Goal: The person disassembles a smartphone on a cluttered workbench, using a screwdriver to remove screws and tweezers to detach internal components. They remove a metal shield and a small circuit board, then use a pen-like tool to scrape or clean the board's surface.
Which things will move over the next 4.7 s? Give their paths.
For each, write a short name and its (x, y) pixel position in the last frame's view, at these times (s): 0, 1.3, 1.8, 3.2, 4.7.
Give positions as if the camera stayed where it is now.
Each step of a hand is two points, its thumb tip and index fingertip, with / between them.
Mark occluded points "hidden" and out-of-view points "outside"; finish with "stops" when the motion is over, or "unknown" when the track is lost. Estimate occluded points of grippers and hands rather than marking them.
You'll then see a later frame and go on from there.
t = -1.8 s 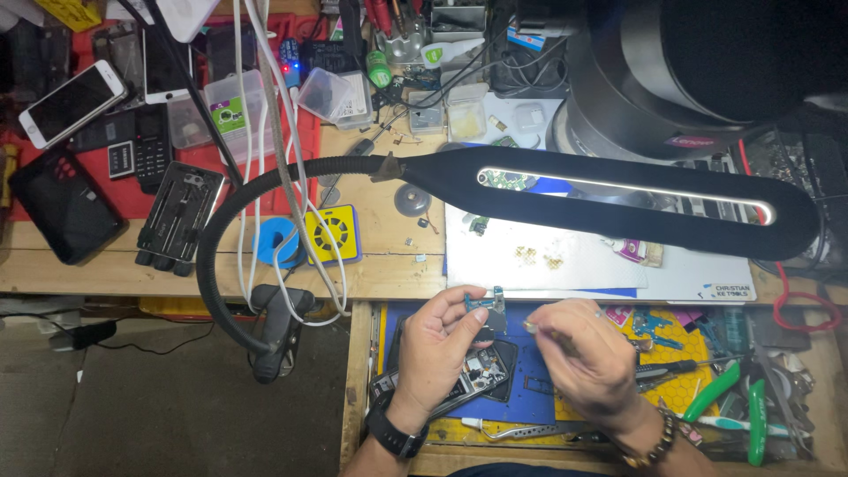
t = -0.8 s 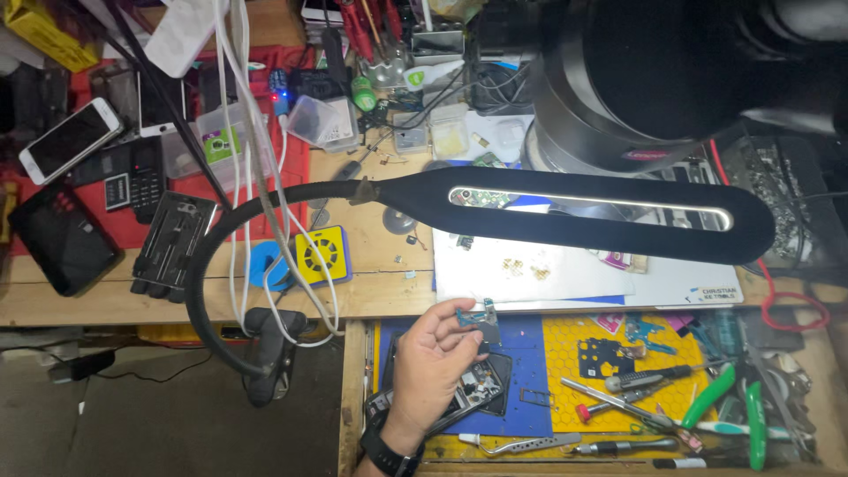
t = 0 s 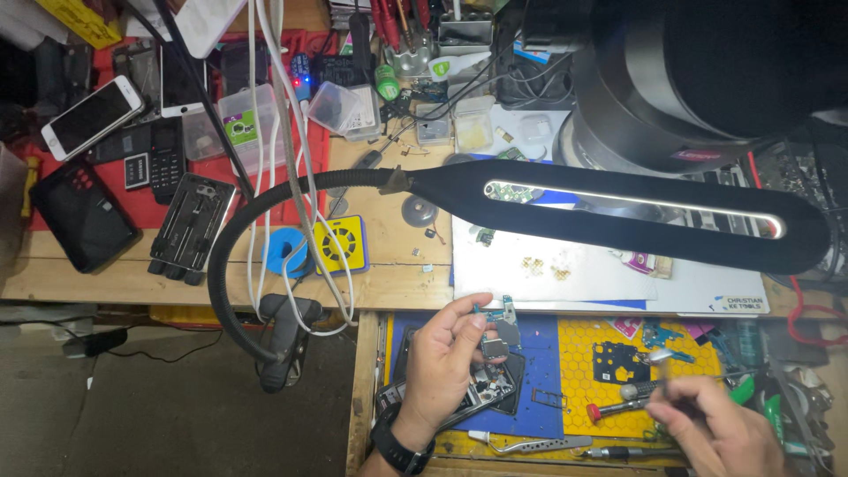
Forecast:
silver pen-like craft knife: (660, 375) (607, 343) (605, 351) (600, 348) (597, 352)
left hand: (482, 319)/(491, 297) (501, 336)/(494, 294) stops
right hand: (666, 415)/(670, 405) (555, 343)/(550, 331) (550, 347)/(546, 338) (546, 346)/(543, 338) (544, 347)/(538, 335)

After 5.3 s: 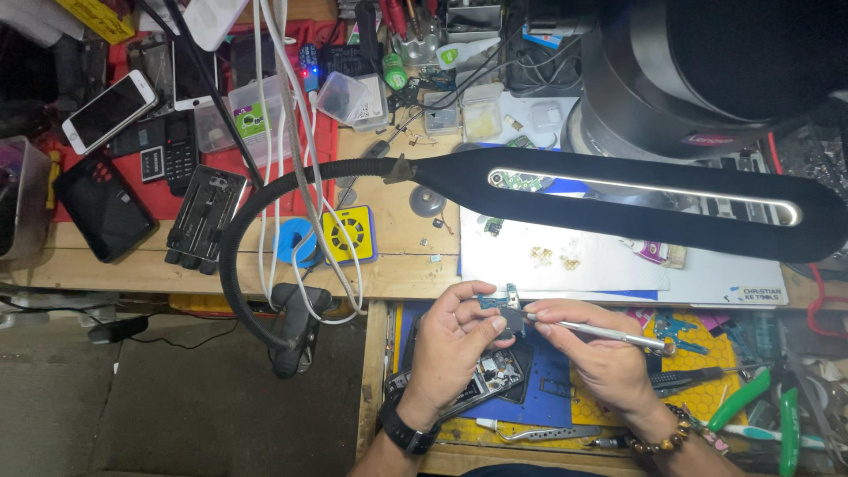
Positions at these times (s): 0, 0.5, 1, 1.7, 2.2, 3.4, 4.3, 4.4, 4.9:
silver pen-like craft knife: (599, 331) (597, 337) (599, 331) (599, 341) (598, 328) (608, 326) (613, 322) (614, 322) (609, 330)
right hand: (550, 332)/(541, 319) (547, 331)/(540, 317) (548, 331)/(539, 321) (545, 335)/(538, 324) (551, 330)/(537, 322) (561, 330)/(552, 314) (569, 326)/(561, 312) (569, 324)/(562, 311) (562, 333)/(555, 317)

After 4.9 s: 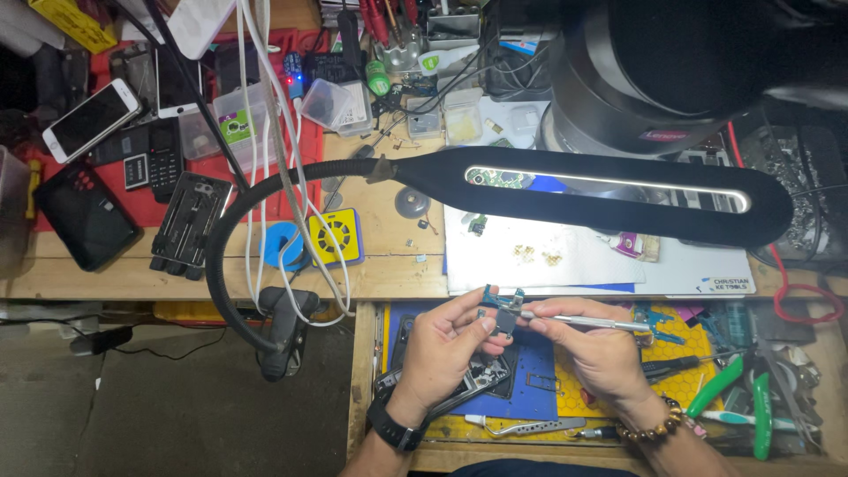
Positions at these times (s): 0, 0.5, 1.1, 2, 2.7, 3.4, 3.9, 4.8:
silver pen-like craft knife: (587, 321) (635, 367) (620, 428) (641, 379) stops
left hand: (490, 321)/(492, 284) (489, 324)/(486, 284) (492, 321)/(488, 284) (496, 321)/(492, 285) (491, 320)/(489, 286) (497, 325)/(491, 298) (501, 330)/(495, 305) (503, 330)/(498, 309)
right hand: (544, 326)/(537, 312) (605, 379)/(607, 368) (575, 385)/(571, 353) (510, 316)/(514, 301) (516, 330)/(518, 317) (520, 320)/(523, 306) (518, 318)/(525, 314) (516, 324)/(523, 317)

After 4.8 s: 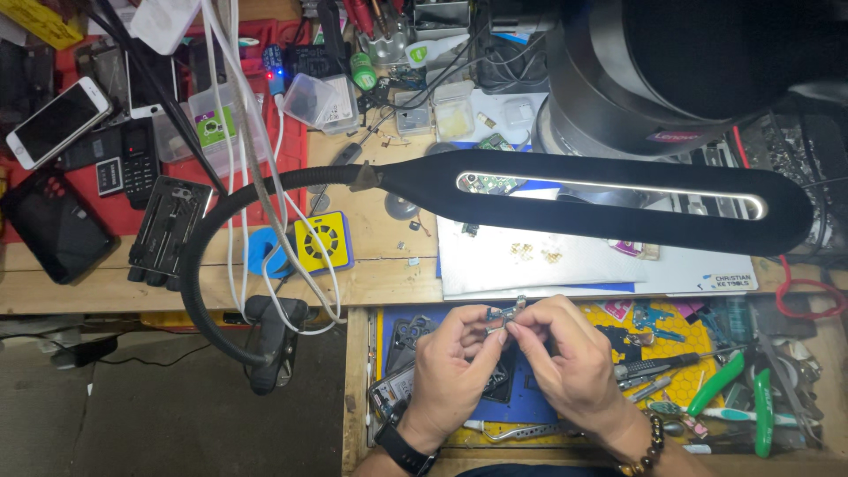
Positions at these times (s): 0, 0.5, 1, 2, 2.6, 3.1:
left hand: (501, 335)/(495, 313) (497, 334)/(496, 306) (492, 331)/(490, 299) (490, 329)/(480, 298) (508, 346)/(498, 306) (497, 333)/(504, 306)
right hand: (514, 330)/(521, 322) (515, 336)/(522, 329) (550, 347)/(553, 347) (664, 437)/(655, 420) (524, 357)/(512, 337) (541, 360)/(527, 349)

